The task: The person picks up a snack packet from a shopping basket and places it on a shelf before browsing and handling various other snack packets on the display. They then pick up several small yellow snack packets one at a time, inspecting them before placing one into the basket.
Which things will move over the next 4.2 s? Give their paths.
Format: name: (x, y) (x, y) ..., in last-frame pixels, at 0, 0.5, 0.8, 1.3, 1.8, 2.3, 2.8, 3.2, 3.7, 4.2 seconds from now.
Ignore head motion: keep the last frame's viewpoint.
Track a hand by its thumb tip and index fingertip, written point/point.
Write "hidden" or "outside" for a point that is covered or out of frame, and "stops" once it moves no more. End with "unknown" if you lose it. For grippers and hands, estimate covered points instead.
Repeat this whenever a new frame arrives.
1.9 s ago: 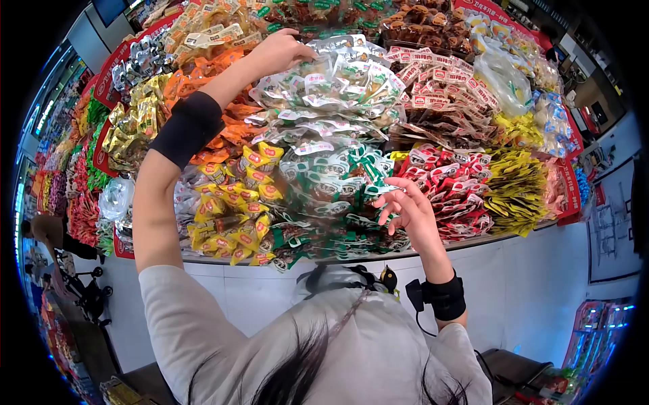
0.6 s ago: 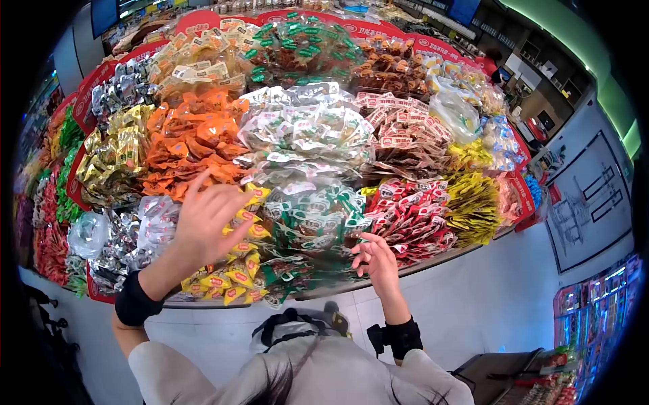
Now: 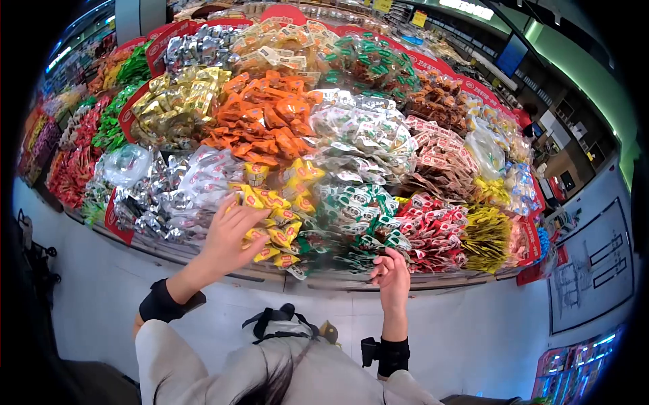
left hand: (262, 237)/(266, 215) (243, 335)/(233, 311) (196, 358)/(185, 339) (101, 337)/(92, 322) (71, 320)/(66, 310) (44, 267)/(42, 259) (34, 245)/(33, 240) unknown
right hand: (399, 258)/(386, 250) (348, 318)/(333, 310) (292, 334)/(280, 325) (132, 309)/(134, 303) (83, 280)/(85, 278) (53, 228)/(55, 228) (40, 213)/(42, 214) (33, 206)/(35, 207) (33, 189)/(35, 190) (36, 171)/(37, 172)

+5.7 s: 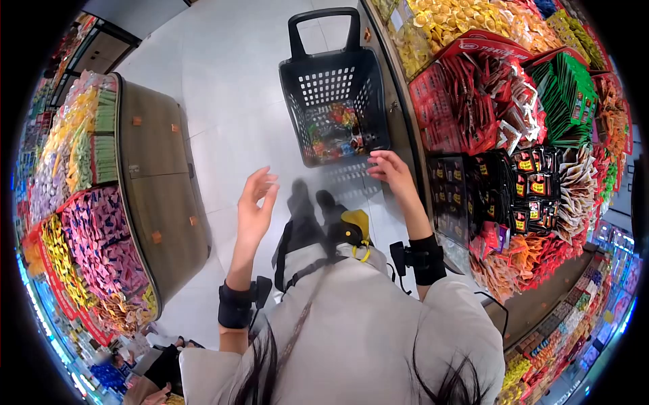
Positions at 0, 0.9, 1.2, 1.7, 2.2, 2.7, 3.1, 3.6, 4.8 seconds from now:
clear green-and-white peanut snack packet: hidden hidden hidden hidden hidden hidden (331, 134) (327, 105) (349, 126)
left hand: (273, 187)/(267, 169) (274, 121)/(274, 113) (274, 118)/(273, 112) (276, 123)/(275, 119) (279, 133)/(278, 130) (282, 136)/(281, 134) (279, 135)/(277, 132) (280, 116)/(280, 110) (334, 128)/(335, 118)
right hand: (378, 159)/(373, 154) (330, 136)/(330, 136) (331, 132)/(332, 134) (336, 121)/(336, 124) (331, 129)/(333, 130) (333, 138)/(336, 140) (334, 130)/(337, 132) (333, 109)/(333, 110) (367, 127)/(370, 118)

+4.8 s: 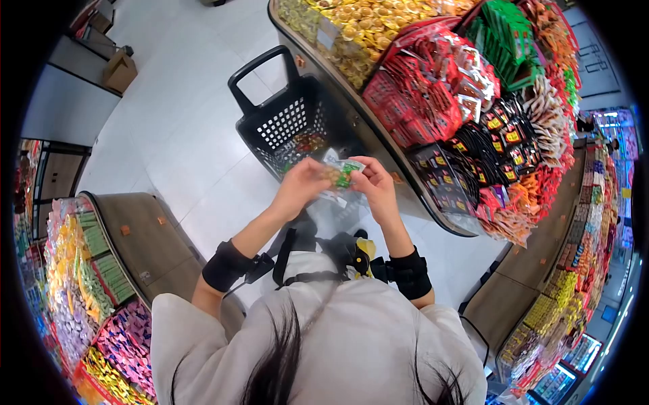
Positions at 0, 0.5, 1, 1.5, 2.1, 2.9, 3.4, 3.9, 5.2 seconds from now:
clear green-and-white peanut snack packet: (340, 176) (426, 260) (470, 308) (509, 289) (548, 249) (572, 250) (577, 220) (584, 181) (586, 132)
left hand: (327, 183)/(324, 174) (416, 264)/(411, 259) (463, 311)/(466, 302) (506, 290)/(506, 284) (545, 250)/(545, 244) (573, 249)/(572, 247) (577, 219)/(576, 217) (584, 181)/(583, 178) (573, 115)/(573, 109)
right hand: (355, 171)/(353, 160) (441, 254)/(437, 243) (479, 306)/(479, 298) (511, 293)/(515, 286) (551, 254)/(551, 246) (572, 251)/(572, 245) (578, 222)/(577, 217) (586, 182)/(584, 177) (588, 134)/(587, 130)

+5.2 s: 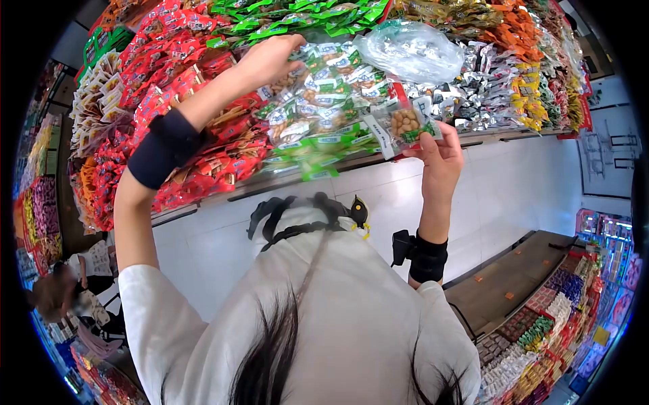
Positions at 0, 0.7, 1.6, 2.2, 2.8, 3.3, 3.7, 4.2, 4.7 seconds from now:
clear green-and-white peanut snack packet: (404, 125) (405, 100) (346, 78) (338, 87) hidden hidden hidden hidden hidden
left hand: (301, 62)/(302, 43) (312, 61)/(321, 49) (313, 104)/(321, 98) (312, 104)/(320, 98) (325, 106)/(322, 100) (338, 112)/(334, 104) (346, 95)/(345, 79) (341, 79)/(339, 64) (357, 92)/(361, 80)
right hand: (423, 134)/(426, 122) (419, 113)/(426, 100) (360, 91)/(360, 80) (355, 94)/(355, 83) (397, 124)/(395, 115) (404, 137)/(401, 129) (412, 142)/(409, 134) (377, 119)/(380, 106) (367, 123)/(370, 107)

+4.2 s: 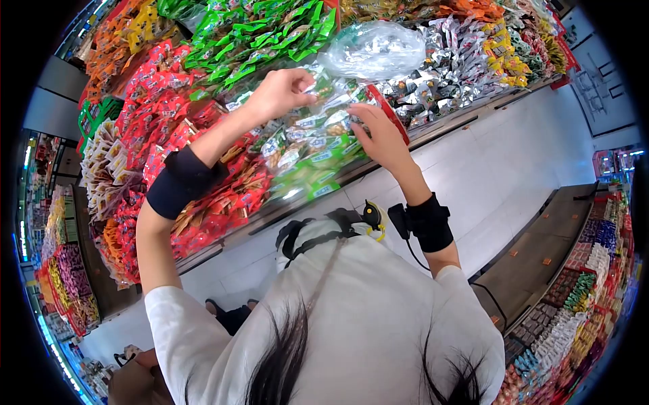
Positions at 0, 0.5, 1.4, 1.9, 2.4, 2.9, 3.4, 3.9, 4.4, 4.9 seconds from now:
left hand: (313, 98)/(308, 86) (332, 106)/(332, 93) (342, 105)/(342, 97) (338, 104)/(345, 98) (338, 103)/(347, 98) (356, 100)/(358, 100) (298, 125)/(299, 115) (283, 168)/(285, 149) (287, 143)/(290, 140) (293, 150)/(298, 145)
right hand: (356, 125)/(355, 112) (349, 131)/(348, 116) (384, 125)/(381, 115) (387, 136)/(381, 127) (390, 139)/(384, 130) (385, 139)/(380, 131) (398, 145)/(392, 135) (388, 138)/(381, 130) (391, 136)/(384, 129) (382, 136)/(375, 128)

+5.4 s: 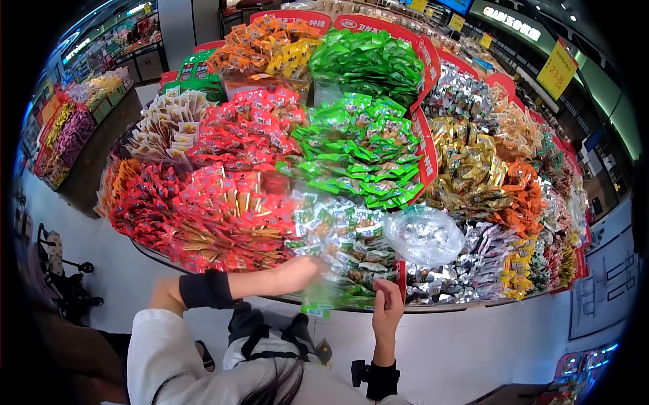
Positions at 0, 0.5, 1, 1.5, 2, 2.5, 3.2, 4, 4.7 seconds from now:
left hand: (319, 278)/(326, 269) (245, 264)/(244, 242) (156, 265)/(153, 246) (130, 244)/(127, 230) (119, 231)/(117, 219) (80, 229)/(78, 221) (61, 218)/(62, 215) (68, 166)/(70, 164) (85, 140)/(88, 138)
right hand: (379, 293)/(378, 283) (340, 278)/(340, 268) (212, 275)/(214, 263) (173, 246)/(177, 237) (147, 227)/(152, 222) (86, 208)/(91, 205) (76, 196)/(77, 198) (89, 162)/(92, 164) (99, 148)/(101, 149)

